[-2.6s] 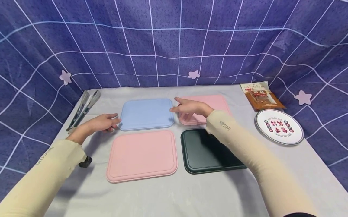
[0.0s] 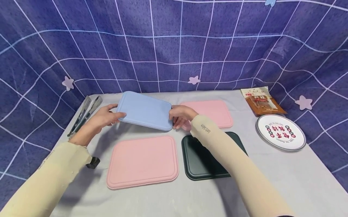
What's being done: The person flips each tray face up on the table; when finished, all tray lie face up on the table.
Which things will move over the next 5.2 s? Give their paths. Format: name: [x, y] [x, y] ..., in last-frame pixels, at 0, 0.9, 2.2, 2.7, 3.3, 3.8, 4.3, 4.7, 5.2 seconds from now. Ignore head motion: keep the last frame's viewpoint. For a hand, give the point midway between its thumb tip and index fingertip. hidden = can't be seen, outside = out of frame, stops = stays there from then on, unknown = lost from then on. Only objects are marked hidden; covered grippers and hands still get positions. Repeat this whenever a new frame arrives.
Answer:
light blue tray: [145, 112] [147, 107] [154, 107] [156, 108] [165, 102] [178, 99] [178, 86] [168, 86] [161, 90]
left hand: [118, 108] [122, 101] [132, 93] [136, 92] [139, 98] [133, 107] [138, 108] [137, 100] [126, 99]
right hand: [168, 113] [166, 115] [134, 78] [137, 77] [153, 68] [177, 66] [192, 61] [188, 67] [183, 74]

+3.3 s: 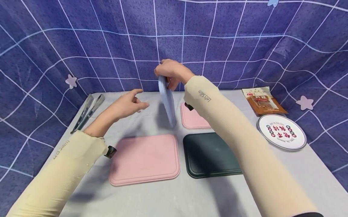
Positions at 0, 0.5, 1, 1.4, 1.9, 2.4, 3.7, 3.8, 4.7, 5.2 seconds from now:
light blue tray: [167, 101] [180, 98] [180, 85] [171, 85] [164, 89] [160, 94] [150, 107] [150, 108] [149, 112] [147, 115]
left hand: [142, 97] [136, 106] [141, 106] [140, 98] [129, 97] [125, 101] [117, 111] [117, 111] [118, 114] [117, 117]
right hand: [156, 67] [180, 66] [195, 61] [190, 66] [186, 73] [184, 84] [174, 102] [174, 103] [172, 109] [171, 112]

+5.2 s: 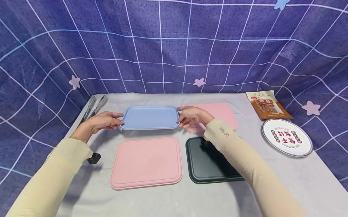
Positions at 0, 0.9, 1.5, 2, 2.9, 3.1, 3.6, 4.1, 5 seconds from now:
small pink tray: [216, 113] [216, 113] [216, 113] [216, 113] [216, 113] [216, 113] [216, 113] [216, 113] [207, 117]
left hand: [120, 118] [120, 122] [120, 123] [120, 124] [122, 118] [126, 111] [158, 107] [176, 113] [184, 127]
right hand: [174, 114] [173, 116] [173, 116] [173, 116] [174, 115] [181, 110] [218, 107] [230, 112] [228, 115]

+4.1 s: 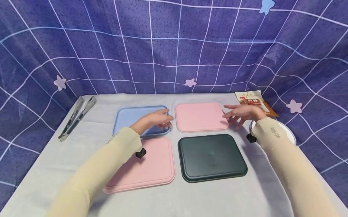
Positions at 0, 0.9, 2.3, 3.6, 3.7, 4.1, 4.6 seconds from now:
small pink tray: [201, 117] [199, 116] [197, 110] [200, 107] [200, 107] [194, 107] [197, 107]
left hand: [167, 113] [176, 127] [181, 113] [186, 103] stops
right hand: [220, 111] [219, 115] [220, 115] [220, 115] [220, 115] [217, 105] [188, 88]

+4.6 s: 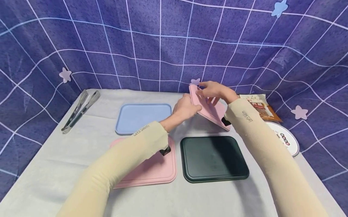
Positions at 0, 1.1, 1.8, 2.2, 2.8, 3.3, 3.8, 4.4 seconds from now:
small pink tray: [210, 108] [212, 110] [228, 103] [243, 100] [231, 97] [223, 102] [216, 105] [212, 108]
left hand: [192, 104] [199, 100] [195, 117] [190, 117] [189, 108] [187, 106] [184, 106] [181, 107]
right hand: [194, 88] [196, 91] [220, 77] [248, 73] [248, 82] [240, 90] [236, 97] [233, 104]

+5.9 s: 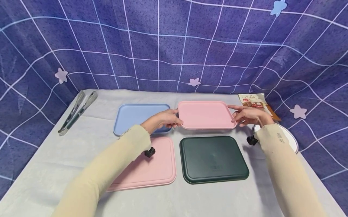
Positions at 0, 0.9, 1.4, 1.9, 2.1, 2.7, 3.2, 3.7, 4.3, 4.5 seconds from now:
left hand: [177, 116] [176, 116] [176, 117] [176, 118] [176, 119] [176, 118] [176, 118] [161, 115] [116, 123] [108, 132]
right hand: [226, 113] [223, 115] [224, 116] [224, 117] [224, 116] [224, 117] [224, 117] [224, 117] [211, 110] [195, 117]

